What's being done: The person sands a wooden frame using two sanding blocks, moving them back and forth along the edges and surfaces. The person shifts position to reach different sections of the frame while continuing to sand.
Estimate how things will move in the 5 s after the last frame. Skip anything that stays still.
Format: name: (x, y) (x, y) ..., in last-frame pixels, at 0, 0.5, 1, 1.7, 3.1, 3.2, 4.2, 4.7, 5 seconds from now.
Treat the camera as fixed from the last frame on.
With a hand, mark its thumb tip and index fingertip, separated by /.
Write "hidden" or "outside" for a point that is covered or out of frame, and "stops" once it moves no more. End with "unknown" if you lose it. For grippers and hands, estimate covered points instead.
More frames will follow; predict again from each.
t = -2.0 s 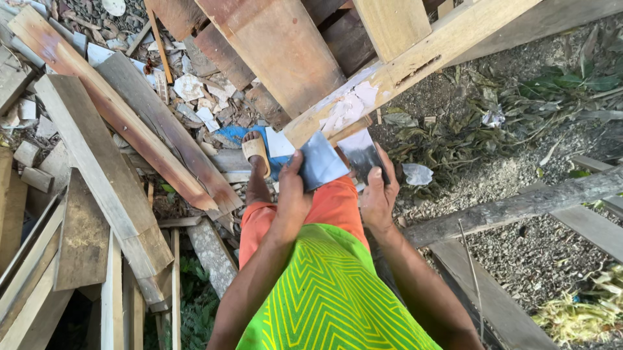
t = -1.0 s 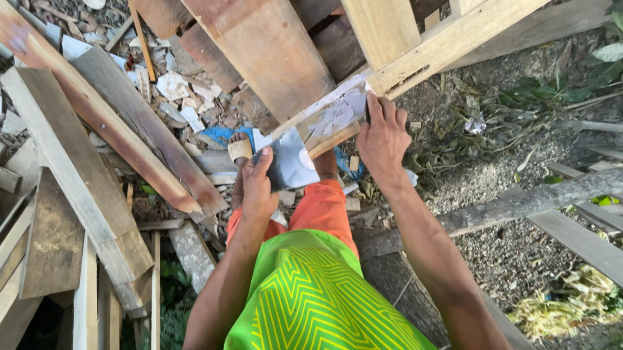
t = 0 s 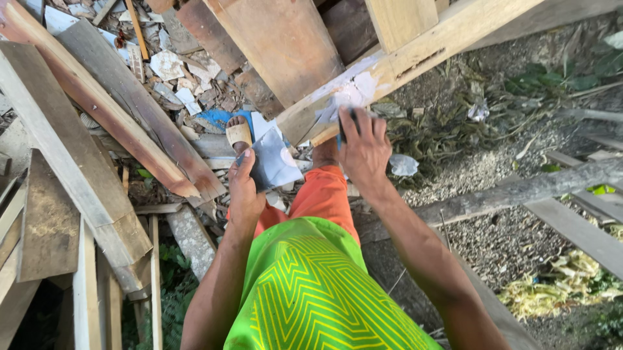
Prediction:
metal putty scraper with black grip: (273, 161) (275, 157) (282, 163) (285, 154) (225, 157) (223, 159) (217, 166) (215, 177) (228, 183)
metal putty scraper with black grip: (349, 109) (326, 153) (319, 169) (319, 166) (320, 137) (325, 141) (324, 144) (300, 169) (327, 151)
left hand: (247, 151)/(255, 148) (249, 151)/(261, 148) (261, 151)/(271, 147) (274, 144)/(282, 138) (202, 157)/(212, 157) (197, 156)/(207, 155) (186, 158)/(195, 156) (185, 170)/(196, 164) (219, 193)/(207, 173)
right hand: (345, 138)/(340, 110) (336, 167)/(327, 145) (324, 188)/(315, 172) (320, 188)/(304, 172) (329, 161)/(309, 151) (332, 164)/(313, 152) (309, 159)/(306, 137) (297, 196)/(293, 176) (322, 158)/(341, 146)

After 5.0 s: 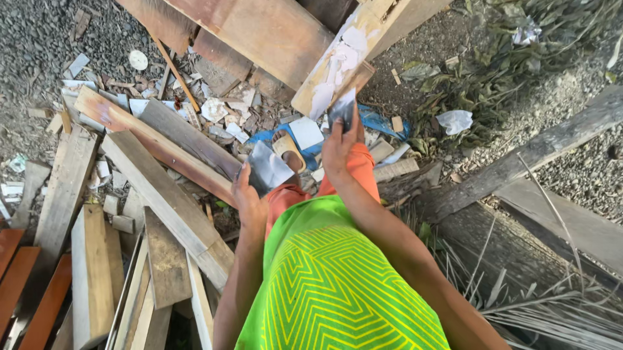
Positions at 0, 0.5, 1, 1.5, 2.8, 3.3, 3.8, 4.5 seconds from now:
metal putty scraper with black grip: (267, 167) (261, 174) (265, 168) (274, 166) (275, 161) (279, 159) (278, 162) (273, 163)
metal putty scraper with black grip: (342, 111) (329, 109) (328, 107) (325, 133) (364, 91) (332, 114) (357, 90) (348, 113)
left hand: (262, 177)/(248, 163) (265, 191)/(242, 172) (255, 173)/(248, 164) (261, 168)/(259, 161) (254, 160)/(268, 157) (257, 159)/(269, 156) (257, 159)/(266, 155) (275, 176)/(259, 155)
right hand: (339, 119)/(354, 101) (326, 117)/(338, 96) (328, 112)/(334, 91) (325, 126)/(319, 125) (364, 90)/(359, 77) (330, 133)/(321, 114) (358, 88)/(356, 82) (354, 110)/(357, 105)

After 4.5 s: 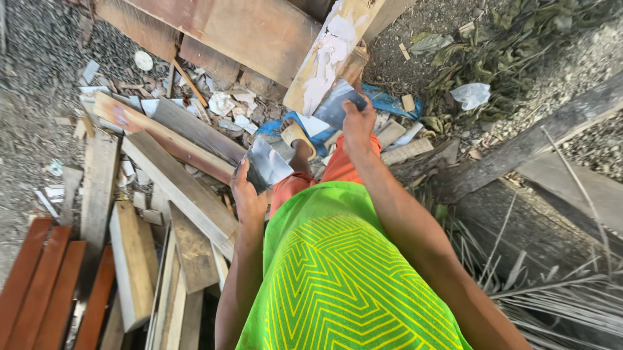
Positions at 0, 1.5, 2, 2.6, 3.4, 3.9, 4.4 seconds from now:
metal putty scraper with black grip: (266, 163) (270, 143) (254, 159) (258, 161) (293, 155) (272, 169) (267, 176)
metal putty scraper with black grip: (340, 104) (346, 87) (302, 103) (333, 74) (361, 90) (345, 97) (320, 129)
left hand: (269, 175)/(250, 157) (246, 138)/(254, 131) (240, 162)/(235, 151) (254, 167)/(243, 156) (275, 150)/(287, 145) (252, 161)/(265, 155) (246, 173)/(280, 159)
right hand: (346, 101)/(349, 94) (344, 112)/(345, 89) (297, 124)/(293, 101) (339, 71)/(336, 64) (376, 90)/(378, 81) (351, 105)/(355, 95) (332, 137)/(334, 128)

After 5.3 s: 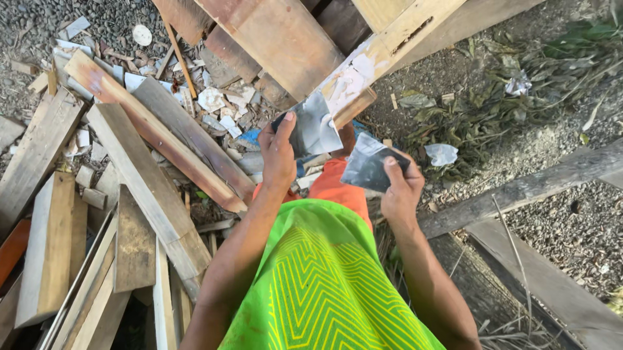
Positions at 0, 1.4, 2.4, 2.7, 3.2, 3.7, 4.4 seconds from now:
metal putty scraper with black grip: (311, 126) (365, 165) (383, 158) (382, 141) (349, 102) (378, 111) (392, 132)
metal putty scraper with black grip: (373, 164) (400, 201) (441, 186) (411, 194) (421, 167) (407, 169) (478, 136)
left hand: (288, 117)/(295, 123) (356, 142)/(366, 147) (355, 132)/(370, 129) (347, 117)/(362, 118) (301, 96)/(316, 115) (329, 132)/(342, 96) (394, 140)/(403, 124)
right hand: (387, 161)/(385, 152) (408, 179)/(412, 178) (452, 227)/(462, 183) (417, 203)/(433, 167) (450, 171)/(445, 167) (426, 169)/(439, 151) (508, 134)/(523, 117)

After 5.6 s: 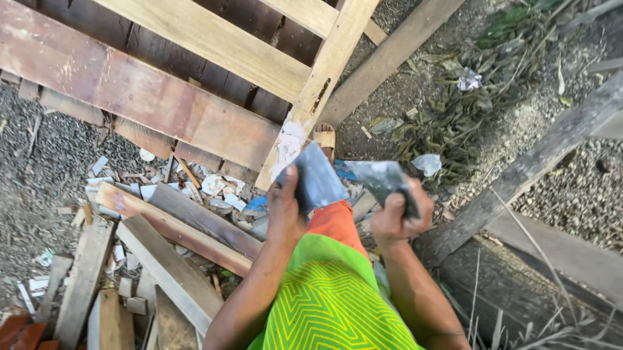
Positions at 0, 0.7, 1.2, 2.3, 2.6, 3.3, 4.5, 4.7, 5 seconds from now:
metal putty scraper with black grip: (313, 178) (282, 151) (282, 130) (220, 131) (221, 128) (222, 129) (217, 127) (216, 131) (212, 131)
metal putty scraper with black grip: (382, 183) (359, 139) (318, 114) (317, 83) (315, 87) (330, 68) (355, 12) stops
left hand: (291, 169)/(303, 163) (268, 148)/(275, 146) (276, 125)/(280, 125) (207, 130)/(208, 130) (209, 129)/(211, 129) (210, 131)/(211, 134) (203, 124)/(196, 117) (202, 129)/(197, 124) (199, 130)/(178, 131)
right hand: (397, 195)/(409, 184) (361, 144)/(358, 134) (335, 135)/(308, 125) (326, 105)/(306, 97) (324, 107)/(304, 102) (340, 88)/(318, 83) (365, 32)/(342, 27) (368, 34)/(344, 28) (369, 31)/(348, 28)

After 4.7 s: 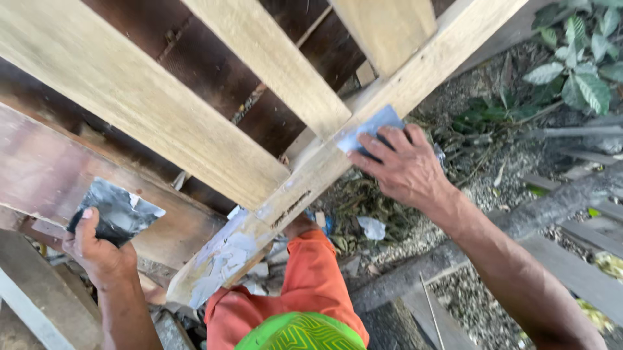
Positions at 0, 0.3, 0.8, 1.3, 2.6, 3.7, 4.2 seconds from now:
metal putty scraper with black grip: (117, 212) (111, 202) (115, 200) (112, 195) (190, 204) outside outside
metal putty scraper with black grip: (372, 133) (378, 138) (433, 74) (436, 71) (470, 71) outside outside
left hand: (90, 211)/(84, 195) (84, 207)/(43, 192) (84, 204)/(80, 195) (85, 202)/(82, 193) (168, 201)/(175, 183) outside outside
right hand: (379, 170)/(353, 153) (383, 170)/(358, 155) (438, 111)/(412, 93) (444, 115)/(417, 93) (481, 105)/(452, 87) outside unknown

